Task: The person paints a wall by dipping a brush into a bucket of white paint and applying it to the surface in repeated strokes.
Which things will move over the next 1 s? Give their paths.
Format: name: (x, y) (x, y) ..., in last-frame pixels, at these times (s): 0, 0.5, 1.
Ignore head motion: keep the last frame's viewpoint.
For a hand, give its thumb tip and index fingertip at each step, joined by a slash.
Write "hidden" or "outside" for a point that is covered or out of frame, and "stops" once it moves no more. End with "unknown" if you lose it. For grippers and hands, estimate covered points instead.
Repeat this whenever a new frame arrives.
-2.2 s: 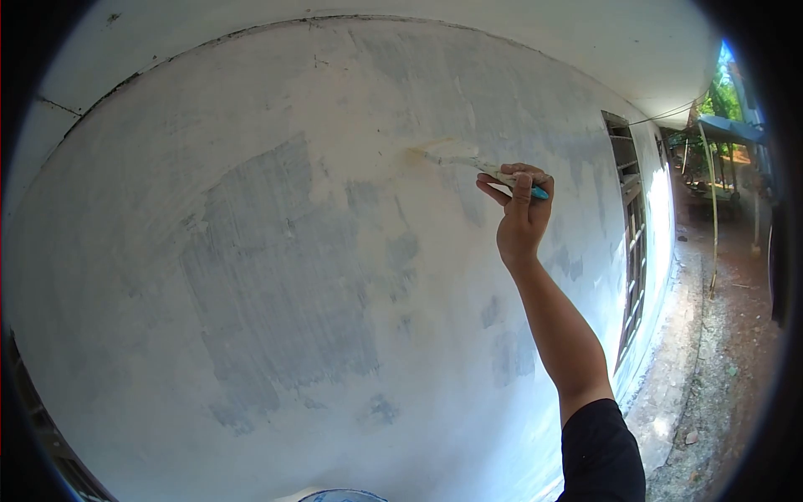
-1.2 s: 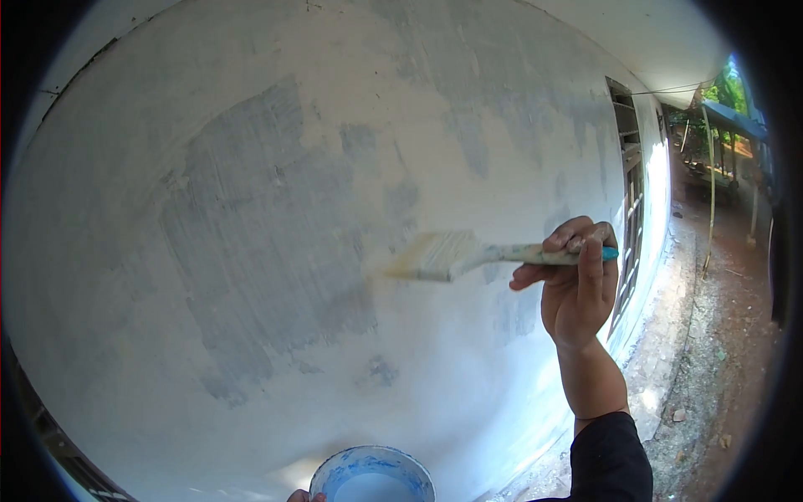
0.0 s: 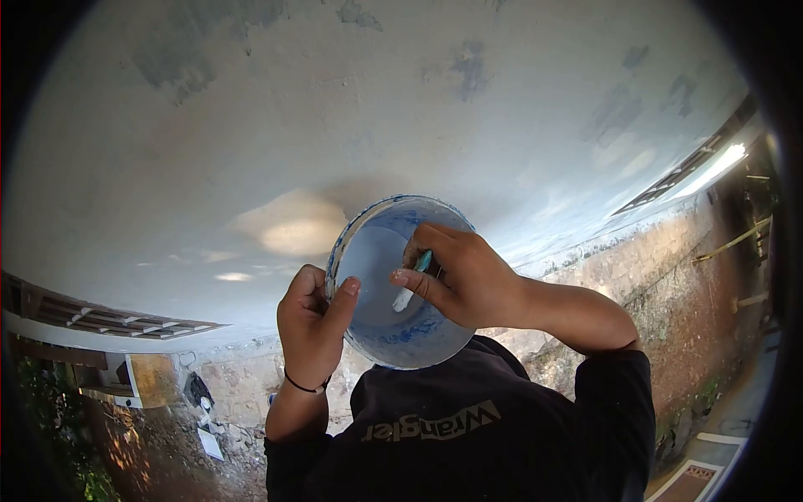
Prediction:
paintbrush with teal-tipped handle: (412, 284) (434, 253) (454, 248)
blue and white paint bucket: (401, 281) (414, 272) (429, 263)
left hand: (352, 279)/(329, 302) (366, 268)/(340, 292) (379, 255)/(355, 280)
right hand: (398, 281)/(417, 263) (437, 250)/(453, 240) (476, 223)/(481, 230)

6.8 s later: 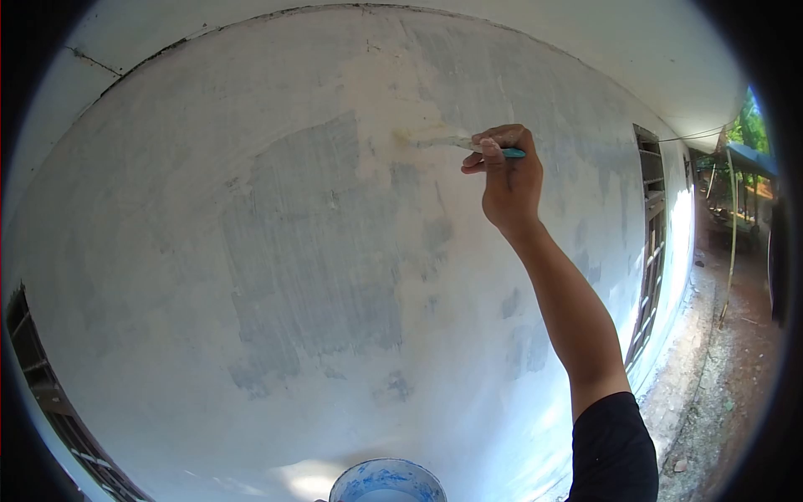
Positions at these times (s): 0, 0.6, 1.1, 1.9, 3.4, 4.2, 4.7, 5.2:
paintbrush with teal-tipped handle: (455, 142) (434, 465) (407, 492) (419, 476) (434, 61) (460, 119) (474, 128) (488, 139)
blue and white paint bucket: (386, 488) (407, 495) (407, 495) (402, 496) (376, 482) (388, 482) (391, 488) (394, 495)
left hand: (334, 501)/outside (367, 491)/outside (377, 492)/outside (367, 493)/outside (334, 498)/outside (347, 494)/outside unknown
right hand: (487, 135)/(490, 141) (461, 450)/(461, 451) (401, 491)/(414, 484) (441, 447)/(441, 457) (471, 37)/(467, 51) (490, 104)/(489, 118) unknown

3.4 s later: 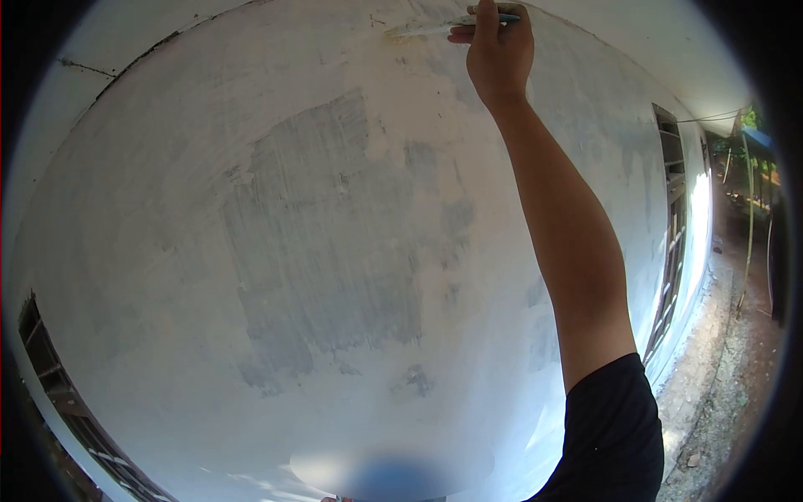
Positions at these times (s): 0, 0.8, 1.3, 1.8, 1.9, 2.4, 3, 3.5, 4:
paintbrush with teal-tipped handle: (444, 26) (479, 87) (496, 97) (513, 108) (516, 110) (444, 472) (405, 492) (401, 494) outside
blue and white paint bucket: (393, 483) (405, 482) (408, 489) (410, 497) (411, 498) (409, 499) outside stops
right hand: outside/(480, 15) (512, 69)/(511, 85) unknown

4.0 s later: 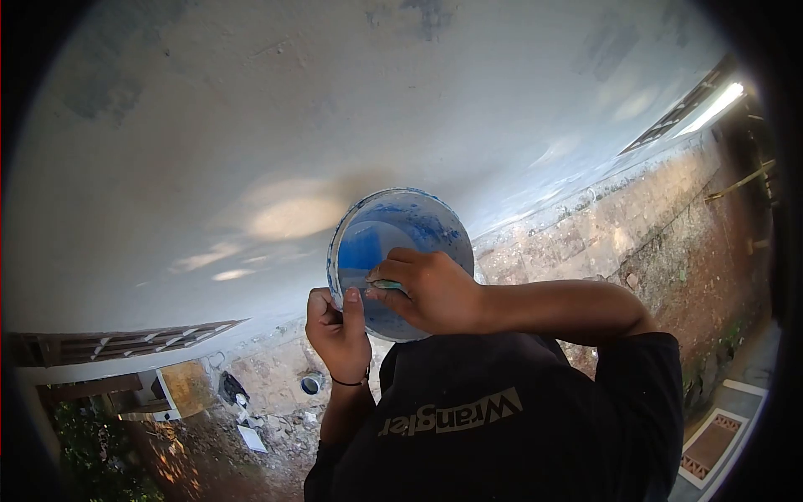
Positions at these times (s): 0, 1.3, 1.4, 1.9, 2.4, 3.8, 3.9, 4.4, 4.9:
paintbrush with teal-tipped handle: (371, 281) (508, 3) hidden hidden hidden hidden hidden hidden (376, 255)
blue and white paint bucket: (400, 261) (295, 257) (273, 255) (231, 247) (232, 224) (199, 200) (196, 201) (260, 238) (340, 268)
left hand: (349, 288)/(343, 309) (192, 264)/(205, 281) (156, 262)/(176, 265) (136, 309)/(146, 312) (133, 300)/(156, 292) (122, 309)/(144, 300) (127, 307)/(147, 312) (167, 303)/(191, 320) (258, 289)/(254, 316)
right hand: (377, 297)/(377, 278) (639, 32)/(616, 32) unknown

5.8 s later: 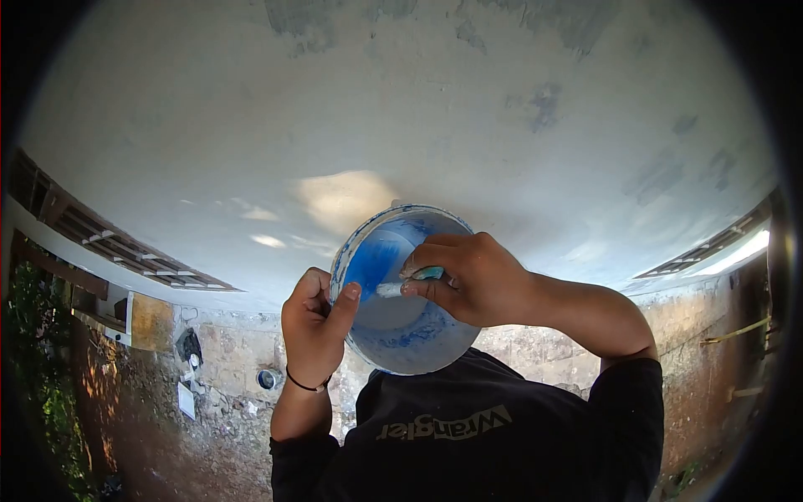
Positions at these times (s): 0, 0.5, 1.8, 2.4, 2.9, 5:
paintbrush with teal-tipped handle: (404, 284) (430, 260) hidden hidden hidden hidden
blue and white paint bucket: (406, 290) (402, 282) (360, 181) (371, 166) (368, 161) hidden
left hand: (354, 285)/(333, 304) (346, 273)/(321, 297) (242, 180)/(254, 173) (252, 179)/(249, 207) (248, 187)/(245, 211) unknown
right hand: (413, 290)/(414, 272) (448, 248)/(453, 242) unknown

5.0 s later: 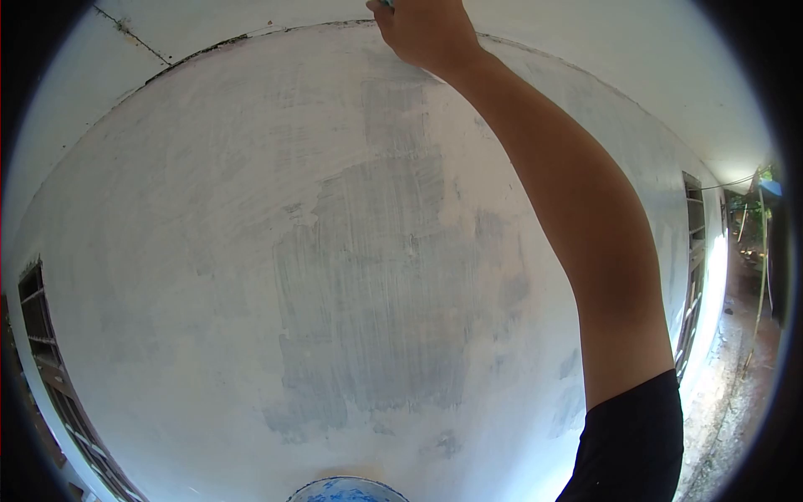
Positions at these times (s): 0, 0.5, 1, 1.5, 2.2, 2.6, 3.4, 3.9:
paintbrush with teal-tipped handle: hidden hidden hidden (550, 133) outside outside outside outside

